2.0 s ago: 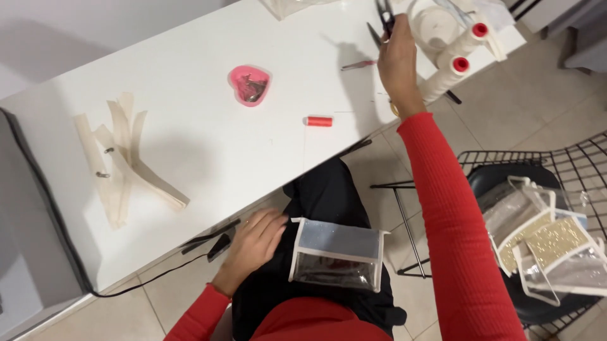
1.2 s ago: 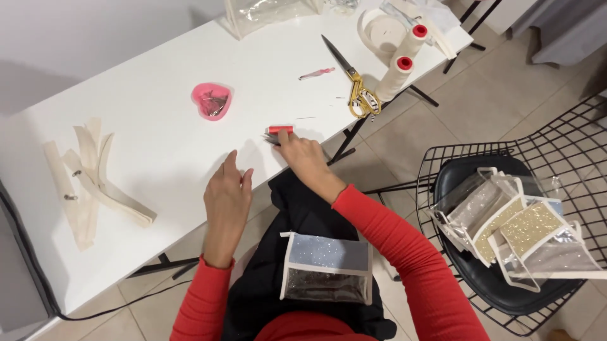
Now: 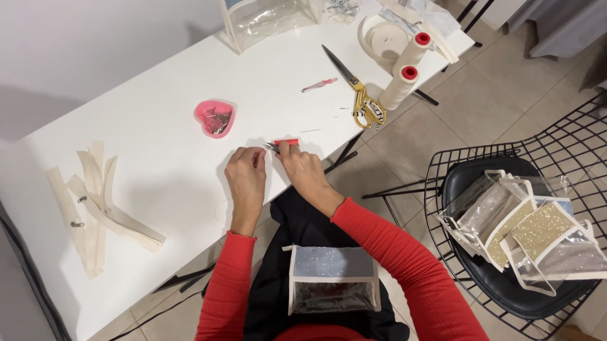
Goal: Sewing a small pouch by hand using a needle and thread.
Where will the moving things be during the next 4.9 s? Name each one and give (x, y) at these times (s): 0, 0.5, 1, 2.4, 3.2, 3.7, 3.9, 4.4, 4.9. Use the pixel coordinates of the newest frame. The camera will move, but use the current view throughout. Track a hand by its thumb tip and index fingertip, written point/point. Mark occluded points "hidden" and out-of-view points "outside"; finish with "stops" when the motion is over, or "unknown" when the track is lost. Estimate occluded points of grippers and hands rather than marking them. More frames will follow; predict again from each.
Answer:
dark blue thread snips: (274, 148) (259, 161) (261, 149) stops
sewing needle: (310, 131) (310, 131) hidden (337, 284) outside outside outside outside outside
length of red thread: (263, 152) (252, 169) (234, 188) (329, 276) outside stops
left hand: (263, 154)/(263, 154) (254, 168)/(257, 166) (231, 183)/(232, 177) (325, 283)/(325, 273) outside stops
right hand: (278, 154)/(287, 149) (266, 166)/(269, 157) (315, 140)/(306, 127) (334, 290)/(339, 285) outside outside outside outside outside

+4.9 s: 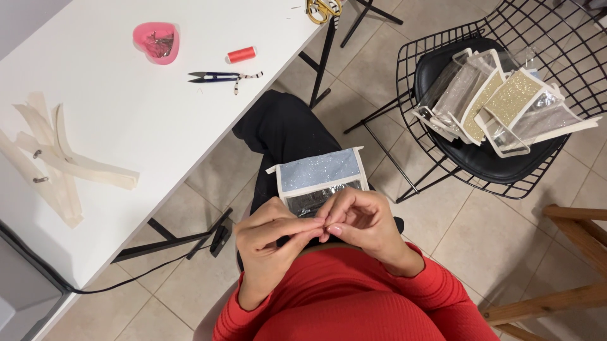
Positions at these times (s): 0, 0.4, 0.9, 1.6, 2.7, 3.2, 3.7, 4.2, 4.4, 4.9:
sewing needle: (324, 225) (326, 226) (321, 215) hidden hidden hidden hidden hidden hidden (313, 240)
length of red thread: (322, 224) (323, 225) (318, 214) (328, 215) (292, 226) (312, 214) (312, 239) (313, 241) (311, 238) (321, 251)
left hand: (321, 229)/(317, 221) (325, 231)/(320, 222) (316, 216)/(314, 212) (231, 202)/(236, 205) (272, 206)/(269, 209) (297, 215)/(306, 214) (305, 244)/(312, 245) (306, 248)/(309, 252) (307, 246)/(310, 250) (300, 227)/(304, 230)
right hand: (329, 230)/(334, 225) (329, 230)/(334, 225) (325, 220)/(329, 212) (437, 201)/(432, 197) (296, 228)/(298, 225) (312, 191)/(313, 211) (316, 224)/(315, 220) (316, 244)/(308, 224) (317, 241)/(316, 233) (322, 252)/(327, 245)

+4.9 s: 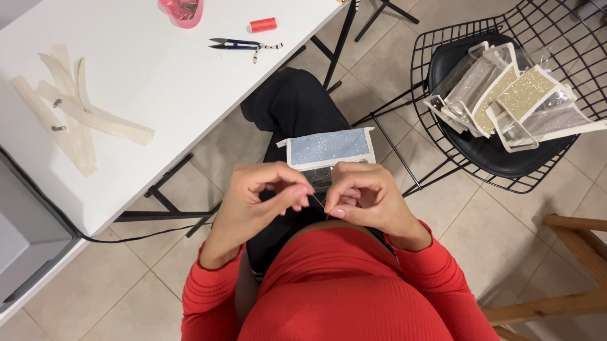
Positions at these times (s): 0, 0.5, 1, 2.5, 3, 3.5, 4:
sewing needle: (319, 202) (325, 196) (323, 194) (333, 193) (332, 196) hidden hidden
length of red thread: (325, 213) (326, 198) (324, 195) (333, 194) (332, 199) (317, 203) (321, 188)
left hand: (307, 187)/(311, 191) (320, 198)/(323, 198) (315, 187)/(312, 191) (318, 185)/(322, 183) (330, 201)/(328, 202) (315, 174)/(324, 172) (318, 169)/(308, 185)
right hand: (326, 215)/(331, 210) (326, 199)/(331, 197) (329, 193)/(334, 193) (341, 191)/(342, 189) (335, 189)/(335, 185) (328, 194)/(319, 206) (331, 189)/(340, 207)

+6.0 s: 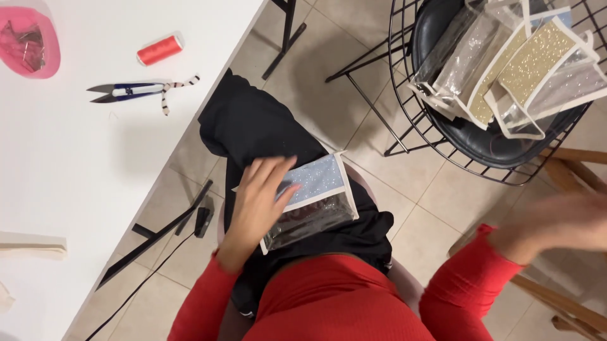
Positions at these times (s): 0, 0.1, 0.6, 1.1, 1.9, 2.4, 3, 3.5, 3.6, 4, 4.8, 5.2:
clear pouch with blue glitter panel: (305, 203) (306, 200) (297, 214) (295, 226) (295, 229) (296, 231) (293, 229) (274, 220) (275, 229) (280, 224) (275, 236) (269, 235)
sewing needle: hidden hidden hidden hidden (338, 201) (337, 203) (321, 193) (325, 203) (326, 205) (328, 210) hidden hidden
length of red thread: (497, 147) hidden hidden hidden (343, 182) (344, 183) (339, 178) (322, 199) (329, 187) (327, 196) (354, 190) (339, 185)
left hand: (300, 189)/(295, 166) (317, 179)/(309, 155) (307, 197)/(313, 192) (318, 194)/(320, 191) (321, 202)/(324, 198) (321, 203)/(324, 199) (319, 198)/(320, 195) (310, 198)/(314, 196) (313, 211)/(318, 210) (323, 215)/(323, 209) (312, 216)/(311, 214) (308, 220)/(308, 216)
right hand: (594, 159)/(560, 158) (459, 158)/(455, 150) (339, 170)/(350, 172) (330, 192)/(340, 191) (346, 194)/(342, 199) (348, 195)/(344, 201) (327, 209)/(339, 194) (335, 237)/(329, 230) (351, 191)/(344, 188) (331, 205)/(329, 207) (493, 76)/(488, 67) unknown

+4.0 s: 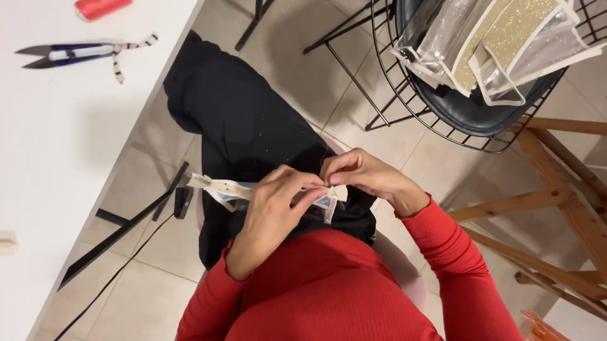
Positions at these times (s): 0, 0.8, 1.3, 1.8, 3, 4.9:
clear pouch with blue glitter panel: (277, 199) (272, 212) (267, 212) (264, 206) (266, 204) (268, 203)
length of red thread: (323, 170) (351, 163) (336, 159) (318, 153) (316, 145) (348, 192)
left hand: (322, 188)/(321, 182) (310, 190)/(309, 187) (306, 195)/(306, 190) (305, 194)/(308, 185) (309, 191)/(314, 191) (303, 165)/(301, 164)
right hand: (328, 179)/(326, 182) (499, 35)/(494, 25) unknown

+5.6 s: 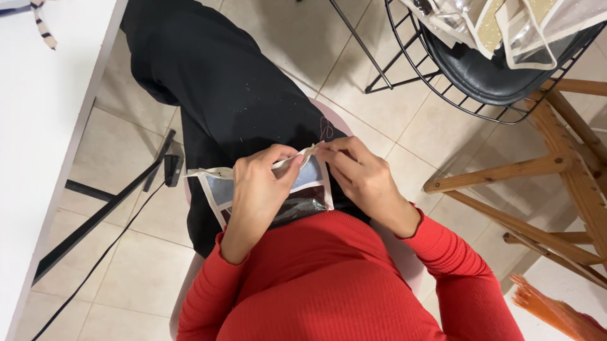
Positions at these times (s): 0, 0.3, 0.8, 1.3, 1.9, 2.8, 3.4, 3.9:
sewing needle: (316, 148) (315, 149) (314, 160) (313, 170) (319, 169) (330, 166) stops
length of red thread: (326, 130) (327, 130) (326, 129) (314, 166) (337, 145) (314, 133) (316, 136) (319, 140)
left hand: (300, 158)/(298, 156) (298, 157)/(299, 158) (304, 163)/(307, 163) (316, 179)/(315, 174) (310, 181)/(312, 175) (304, 175)/(312, 171) (307, 175)/(312, 171) (310, 174)/(316, 170)
right hand: (327, 153)/(319, 155) (327, 151)/(317, 154) (320, 158)/(314, 158) (314, 163)/(314, 168) outside (344, 161)/(335, 165) (346, 164)/(338, 166) (343, 163)/(333, 169)

